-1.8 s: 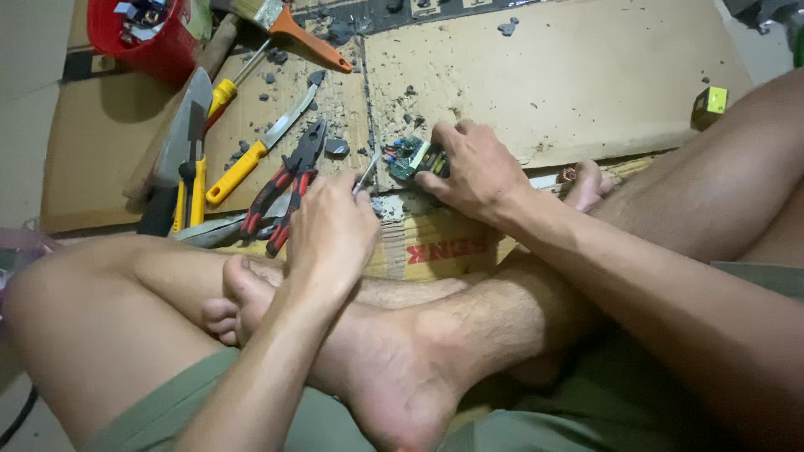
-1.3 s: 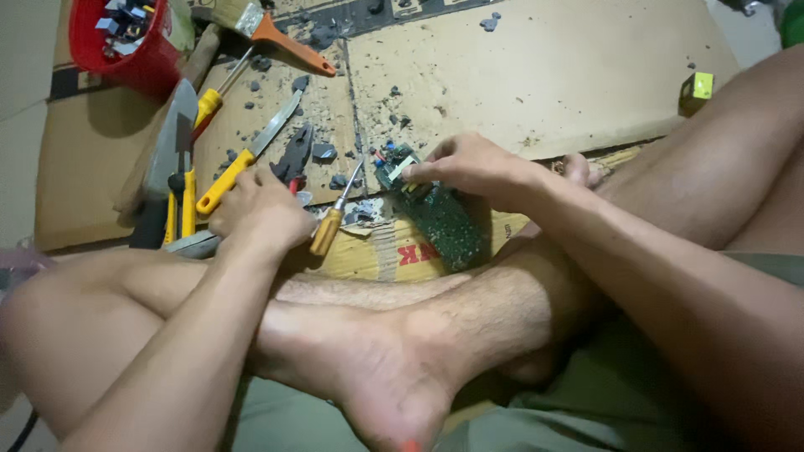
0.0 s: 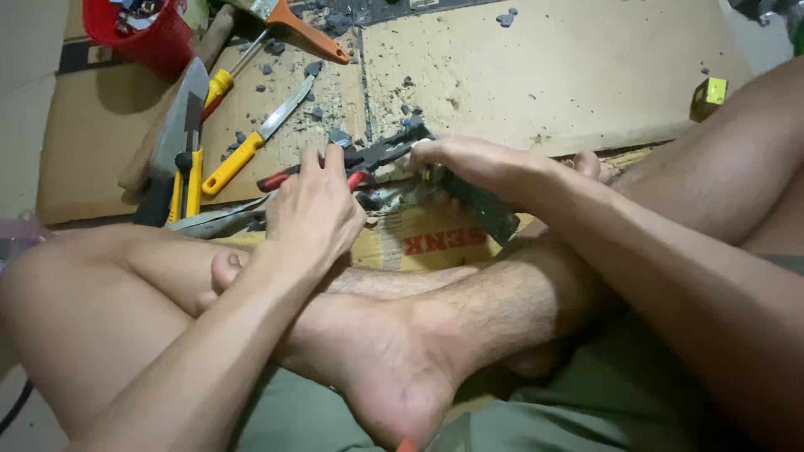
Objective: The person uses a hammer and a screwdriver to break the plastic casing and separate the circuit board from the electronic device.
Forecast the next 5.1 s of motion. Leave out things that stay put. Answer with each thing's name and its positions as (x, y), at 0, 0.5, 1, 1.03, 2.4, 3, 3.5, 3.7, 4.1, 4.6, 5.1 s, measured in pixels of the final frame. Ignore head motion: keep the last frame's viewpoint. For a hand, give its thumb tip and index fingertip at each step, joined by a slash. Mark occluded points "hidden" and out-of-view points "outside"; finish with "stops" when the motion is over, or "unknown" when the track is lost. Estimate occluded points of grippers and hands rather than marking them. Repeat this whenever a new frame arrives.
green circuit board: (460, 188) (451, 164) (441, 185) (442, 186) (429, 183) (425, 173) (421, 172) (421, 173) (422, 176) (439, 186) (438, 175)
red and black pliers: (345, 168) (302, 149) (288, 162) stops
amber-handled screwdriver: (347, 194) (347, 194) (353, 176) (354, 175) hidden hidden (378, 160) (366, 164) (383, 159) (389, 169) (351, 161)
left hand: (338, 212)/(339, 174) (313, 167)/(284, 139) (357, 193)/(352, 190) (358, 192)/(355, 190) (398, 185)/(421, 172) (395, 154)/(411, 151) (372, 179)/(379, 170) (371, 169)/(375, 151) (383, 179)/(388, 154) (385, 181)/(389, 157) (357, 174)/(363, 175)
right hand: (401, 169)/(408, 186) (393, 128)/(425, 131) (403, 182)/(432, 140) (407, 192)/(431, 140) (387, 155)/(408, 155) (398, 143)/(416, 155) (388, 165)/(407, 152) (386, 156)/(401, 156) (378, 153)/(393, 163) (385, 140)/(395, 166) (390, 140)/(408, 162)

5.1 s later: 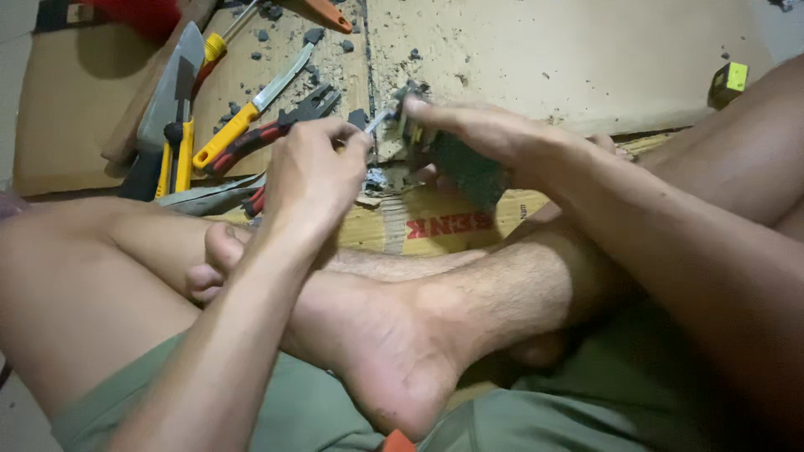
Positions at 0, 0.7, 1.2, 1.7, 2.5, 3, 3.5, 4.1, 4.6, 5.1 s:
green circuit board: (450, 153) (462, 146) (451, 139) (450, 139) (442, 131) (449, 133) (447, 131) (454, 135) (458, 146) (450, 143)
red and black pliers: (283, 133) (288, 134) (332, 133) (352, 134) (358, 142) (357, 131) (354, 137) (376, 149) (346, 160) (364, 145)
amber-handled screwdriver: (361, 133) (371, 152) stops
left hand: (363, 149)/(370, 151) (298, 157)/(267, 131) (333, 162)/(309, 136) (347, 170)/(325, 136) (361, 191)/(334, 210) (371, 163)/(341, 130) (367, 171)/(342, 171) (392, 197)/(388, 202) (355, 197)/(338, 203) (365, 167)/(323, 167)
right hand: (402, 113)/(417, 139) (433, 112)/(449, 127) (423, 141)/(452, 119) (417, 149)/(445, 130) (419, 148)/(438, 128) (420, 147)/(438, 136) (423, 151)/(441, 128) (415, 141)/(442, 136) (427, 141)/(435, 140) (409, 159)/(442, 132)

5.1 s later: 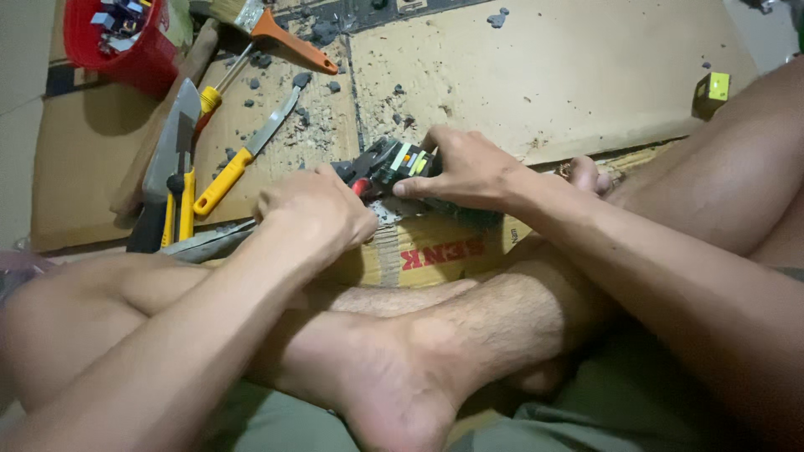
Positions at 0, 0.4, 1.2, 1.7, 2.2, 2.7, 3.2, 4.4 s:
green circuit board: (433, 176) (435, 174) (430, 156) (432, 146) (434, 154) (432, 152) (428, 128) (452, 127)
red and black pliers: (349, 186) (369, 190) (385, 183) (385, 181) (369, 186) (357, 189) (318, 169) (297, 157)
left hand: (351, 207)/(313, 209) (392, 211)/(335, 196) (396, 217)/(388, 235) (406, 212)/(395, 217) (389, 223)/(378, 234) (383, 218)/(382, 223) (356, 170)/(339, 203) (338, 196)/(289, 190)
right hand: (394, 196)/(426, 164) (407, 189)/(433, 164) (415, 166)/(439, 153) (408, 162)/(438, 145) (412, 160)/(433, 150) (414, 168)/(434, 144) (424, 151)/(426, 118) (488, 108)/(532, 90)

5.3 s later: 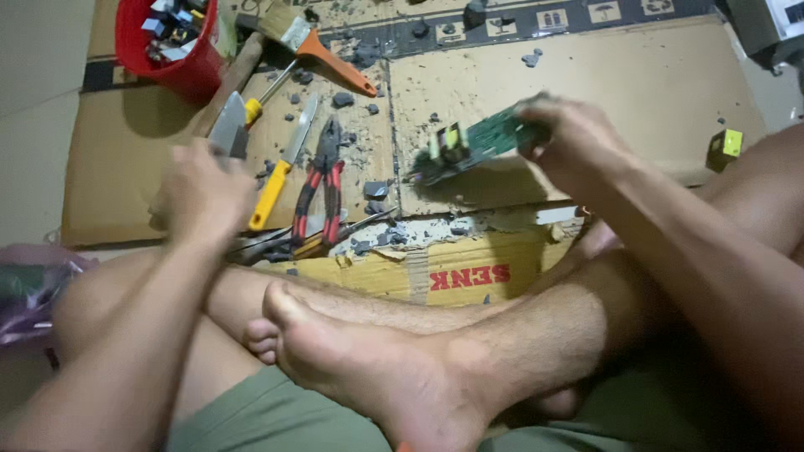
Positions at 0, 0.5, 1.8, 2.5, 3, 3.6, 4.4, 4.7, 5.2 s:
green circuit board: (484, 138) (521, 113) (613, 106) (569, 65) (568, 69) (541, 71) (491, 150) (467, 153) (459, 128)
wooden-handled hammer: (220, 107) (233, 124) (456, 171) (404, 153) (469, 138) (485, 153) (422, 173) (433, 180) (396, 163)
orange-handled paintbrush: (314, 49) (318, 45) (447, 120) (378, 94) stops
yellow and red screwdriver: (258, 105) (265, 114) (278, 112) stops
yellow-handled knife: (284, 164) (293, 173) (301, 188) stops
large black-handled knife: (224, 141) (273, 167) (241, 198) stops
left hand: (234, 171)/(221, 164) (250, 183)/(226, 187) (440, 240)/(419, 266) (394, 244)/(396, 242) (474, 197)/(468, 241) (483, 226)/(470, 231) (423, 224)/(423, 246) (426, 234)/(421, 249) (396, 222)/(390, 239)
right hand: (516, 120)/(523, 116) (544, 123)/(547, 94) (646, 103)/(645, 99) (594, 34)/(584, 63) (599, 45)/(593, 52) (544, 74)/(570, 10) (511, 167)/(514, 121) (473, 167)/(505, 174) (424, 190)/(464, 149)

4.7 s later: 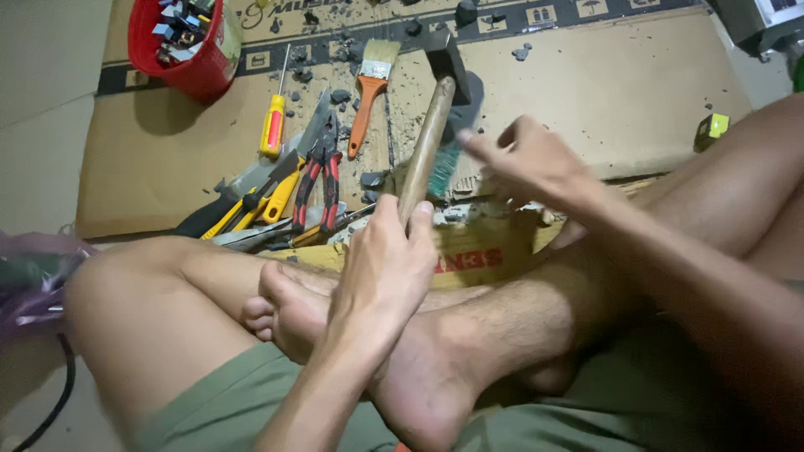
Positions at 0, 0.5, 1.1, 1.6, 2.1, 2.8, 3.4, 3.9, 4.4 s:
green circuit board: (455, 138) (449, 116) (490, 114) (494, 112) (490, 109) (499, 114) (525, 56) (535, 68) (525, 71)
wooden-handled hammer: (422, 163) (385, 149) (426, 132) outside outside (454, 125) (415, 100) (464, 122) (475, 129)
left hand: (412, 209)/(411, 228) (385, 199)/(382, 221) (417, 194)/(413, 204) (479, 6)/outside outside (448, 188)/(431, 192) (421, 150)/(406, 175) (467, 177)/(443, 203) (477, 193)/(449, 214)
right hand: (459, 149)/(494, 158) (417, 178)/(454, 138) (504, 142)/(516, 149) (506, 145)/(520, 147) (513, 147)/(514, 144) (505, 144)/(516, 148) (550, 38)/(543, 46) outside/(562, 26) (563, 1)/(534, 22)

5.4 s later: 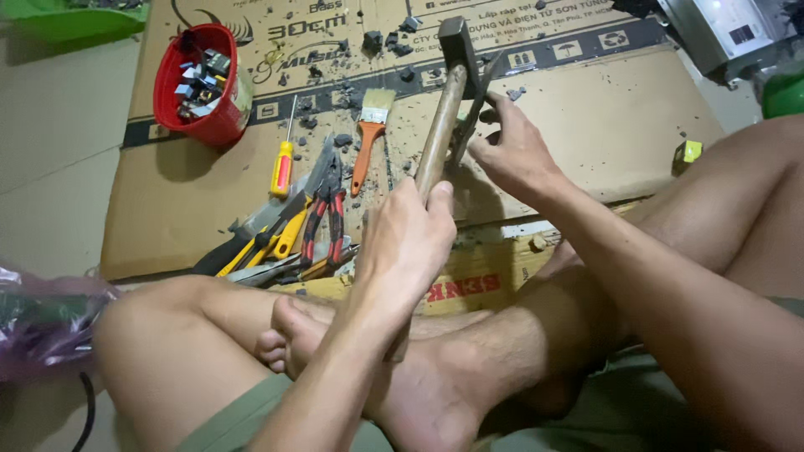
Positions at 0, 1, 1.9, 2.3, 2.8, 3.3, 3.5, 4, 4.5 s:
green circuit board: (475, 110) (482, 118) (435, 118) (453, 113) (450, 123) (444, 122) (437, 122) (441, 117) (428, 110)
wooden-handled hammer: (433, 151) (429, 187) (399, 172) (403, 166) (401, 175) (390, 164) (399, 179) (316, 58) (386, 179)
left hand: (450, 192)/(434, 215) (435, 232)/(412, 249) (407, 210)/(391, 232) (412, 213)/(402, 237) (409, 219)/(399, 240) (401, 212)/(383, 235) (407, 223)/(395, 244) (313, 79)/(316, 33) (396, 220)/(383, 241)
right hand: (475, 151)/(487, 101) (514, 57)/(500, 76) (446, 62)/(455, 88) (481, 62)/(478, 96) (471, 79)/(468, 76) (458, 76)/(458, 68) (438, 73)/(435, 62) (464, 67)/(457, 92) (439, 52)/(451, 78)

